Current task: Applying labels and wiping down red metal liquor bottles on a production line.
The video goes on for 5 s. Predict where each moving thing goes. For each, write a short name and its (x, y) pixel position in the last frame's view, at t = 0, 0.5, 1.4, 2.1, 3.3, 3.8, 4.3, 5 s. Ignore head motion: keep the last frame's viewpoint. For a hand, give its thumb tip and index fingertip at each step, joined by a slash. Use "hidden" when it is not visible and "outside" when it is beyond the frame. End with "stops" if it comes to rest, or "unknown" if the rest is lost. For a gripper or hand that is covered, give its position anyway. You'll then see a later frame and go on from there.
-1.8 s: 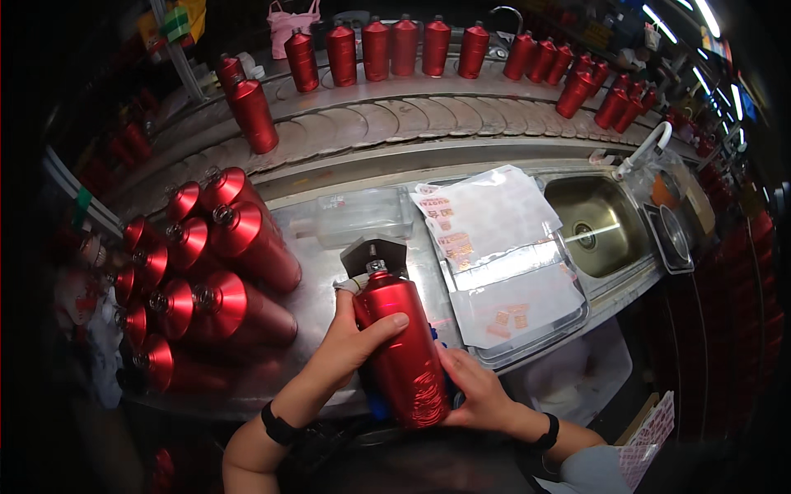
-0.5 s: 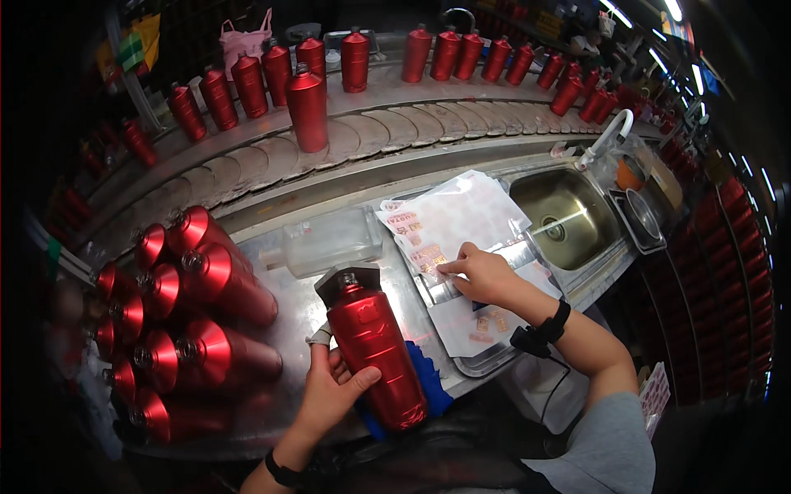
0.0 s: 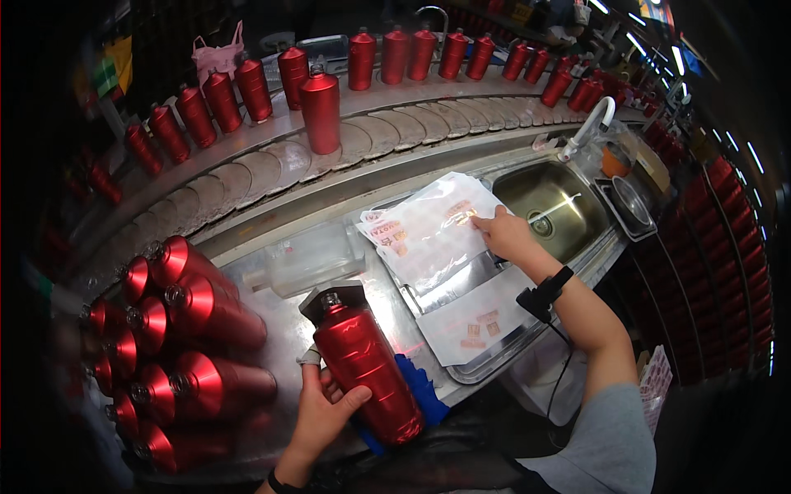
gold-lettered decal label: (462, 215) (490, 204) (512, 223) (397, 379) (354, 359) stops
small blue squeegee pad: (493, 263) (509, 229) (531, 250) hidden (407, 340) hidden hidden hidden
left hand: (366, 388)/(328, 343) (359, 382)/(328, 343) (370, 377)/(329, 338) (349, 377)/(324, 339) (367, 360)/(333, 332) (353, 370)/(321, 329) (355, 376)/(325, 331) (361, 375)/(326, 331)
right hand: (487, 235)/(475, 221) (504, 209)/(508, 210) (525, 216)/(526, 215) (433, 348)/(430, 345) (359, 330)/(353, 320) (380, 365)/(383, 324) (368, 345)/(377, 313) (351, 330)/(365, 307)

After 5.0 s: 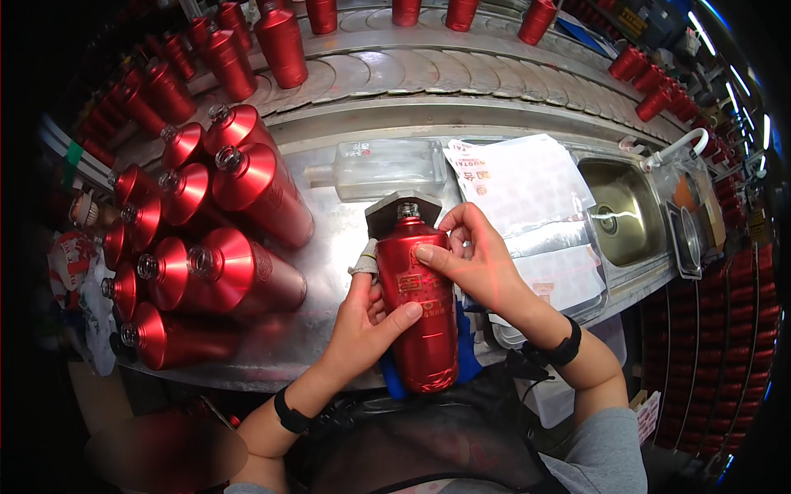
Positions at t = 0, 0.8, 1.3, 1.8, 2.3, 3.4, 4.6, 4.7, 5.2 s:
left hand: (418, 306)/(388, 247) (417, 306)/(387, 253) (412, 313)/(380, 251) (406, 284)/(384, 242) (400, 281)/(382, 241) (401, 245)/(392, 218) (404, 286)/(385, 244) (403, 287)/(386, 246) (412, 312)/(385, 258)
right hand: (422, 253)/(443, 233) (444, 282)/(446, 254) (430, 314)/(444, 251) (419, 261)/(435, 232) (420, 256)/(433, 229) (424, 248)/(433, 233) (437, 287)/(445, 235) (440, 290)/(447, 234) (439, 317)/(450, 248)

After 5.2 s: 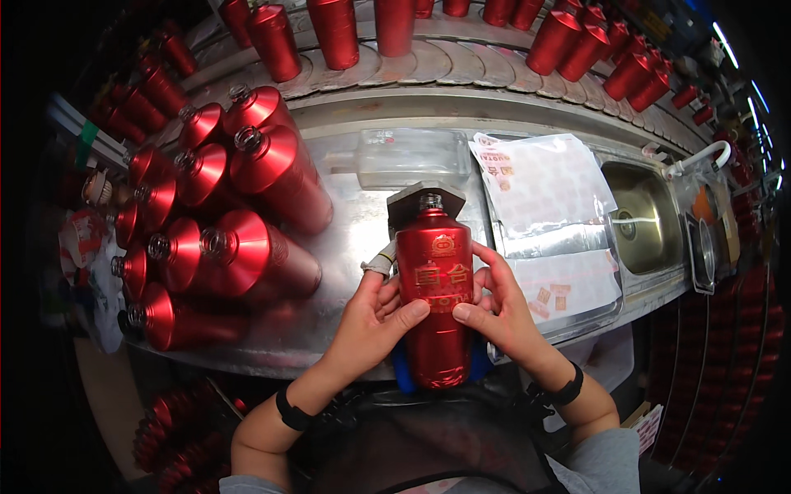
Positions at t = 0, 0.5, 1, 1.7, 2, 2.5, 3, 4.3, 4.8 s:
small blue squeegee pad: hidden hidden hidden hidden (492, 313) (494, 317) (502, 329) (508, 333) hidden
left hand: (427, 305)/(403, 249) (427, 300)/(409, 250) (430, 268)/(401, 225) (440, 267)/(403, 223) (443, 267)/(402, 219) (445, 268)/(403, 218) (427, 271)/(402, 226) (422, 296)/(406, 250) (425, 297)/(410, 251)
right hand: (454, 312)/(470, 243) (464, 293)/(467, 248) (460, 281)/(467, 246) (459, 265)/(463, 244) (477, 258)/(461, 248) (464, 269)/(461, 247) (478, 279)/(468, 253) (491, 288)/(477, 265) (472, 298)/(473, 267)

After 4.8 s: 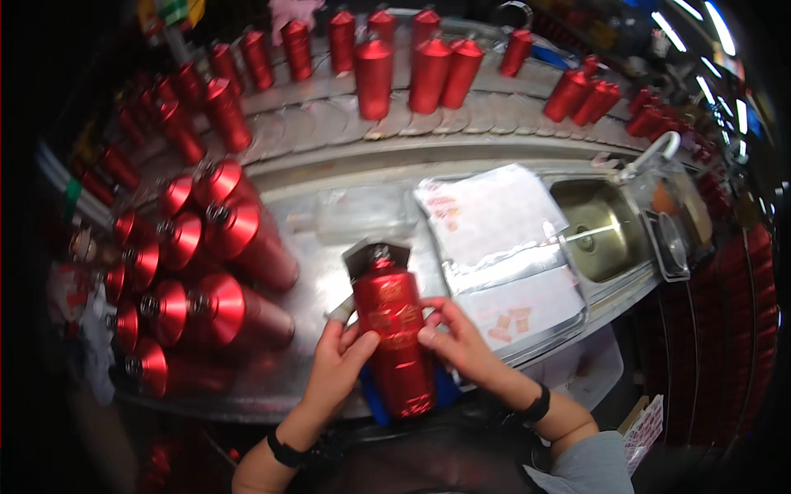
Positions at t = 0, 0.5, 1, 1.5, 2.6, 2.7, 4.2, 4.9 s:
red metal liquor bottle: (394, 340) (390, 336) (392, 339) (396, 339) (394, 338) (393, 339) (380, 334) (375, 335)
gold-lettered decal label: (394, 316) (385, 312) (391, 314) (397, 315) (395, 314) (394, 315) (386, 307) (373, 310)
small blue squeegee pad: hidden hidden hidden (469, 312) (433, 266) (429, 277) (354, 334) (424, 317)
left hand: (375, 337)/(359, 299) (370, 335)/(357, 299) (386, 338)/(364, 295) (398, 339)/(362, 292) (396, 346)/(364, 297) (394, 346)/(363, 296) (332, 311)/(337, 288) (356, 330)/(338, 287)
right hand: (417, 333)/(418, 305) (405, 329)/(408, 302) (410, 331)/(411, 304) (473, 278)/(454, 278) (418, 290)/(414, 268) (420, 289)/(416, 267) (375, 357)/(350, 347) (417, 304)/(425, 294)

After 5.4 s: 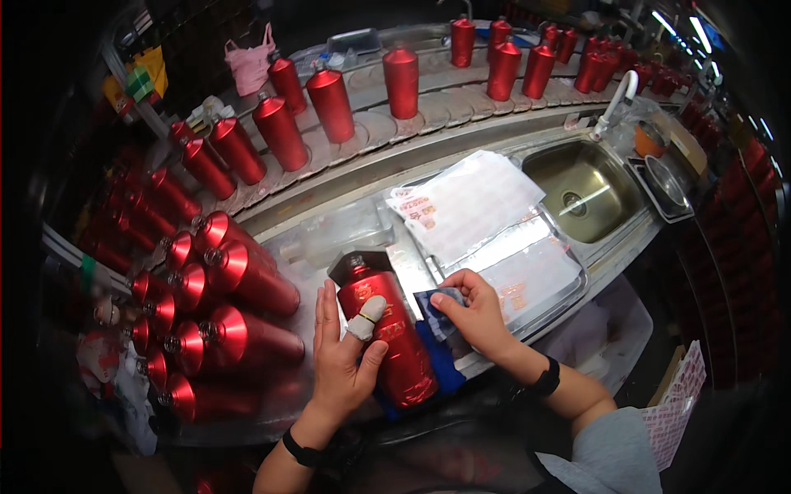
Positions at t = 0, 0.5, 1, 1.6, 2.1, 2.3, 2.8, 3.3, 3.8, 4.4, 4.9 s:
gold-lettered decal label: (376, 315) (375, 318) (371, 311) (369, 310) (374, 314) (372, 313) (368, 307) (361, 308) (369, 312) (375, 313) (376, 316)
small blue squeegee pad: (439, 310) (424, 332) hidden hidden hidden hidden hidden hidden hidden hidden (457, 317)
left hand: (384, 342)/(371, 302) (391, 353)/(385, 331) (359, 365)/(349, 334) (358, 369)/(347, 334) (393, 350)/(392, 319) (399, 355)/(395, 327) (370, 376)/(356, 338) (351, 368)/(349, 341) (364, 366)/(351, 329) (380, 351)/(374, 318) (375, 353)/(366, 312)
right hand: (433, 298)/(439, 287) (410, 310)/(407, 311) (391, 321)/(399, 310) (393, 320)/(397, 308) (399, 317)/(395, 308) (400, 313)/(396, 309) (389, 318)/(397, 308) (391, 314)/(392, 306) (391, 321)/(397, 312) (399, 318)/(402, 312) (439, 302)/(468, 239)

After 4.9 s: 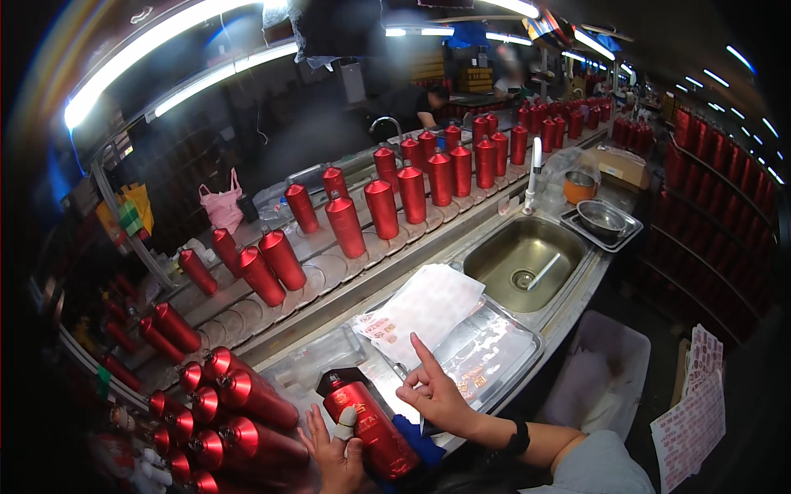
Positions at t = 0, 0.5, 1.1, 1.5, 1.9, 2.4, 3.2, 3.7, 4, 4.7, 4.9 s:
small blue squeegee pad: (419, 401) hidden hidden hidden hidden (403, 418) (412, 406) (394, 393) (379, 405) (398, 418) (400, 420)
left hand: (362, 440)/(349, 410) (348, 426)/(340, 402) (362, 422)/(355, 403) (368, 426)/(363, 408) (346, 427)/(339, 405) (349, 423)/(341, 400) (354, 438)/(348, 417) (352, 425)/(344, 402) (343, 420)/(342, 405) (340, 397)/(332, 385) (339, 394)/(333, 385)
right hand: (401, 393)/(414, 342) (374, 424)/(374, 399) (376, 424)/(378, 401) (378, 421)/(379, 400) (372, 407)/(373, 396) (371, 397)/(370, 392) (396, 379)/(388, 386) (388, 392)/(387, 365) (374, 405)/(377, 385) (370, 401)/(376, 392) (369, 404)/(377, 394)

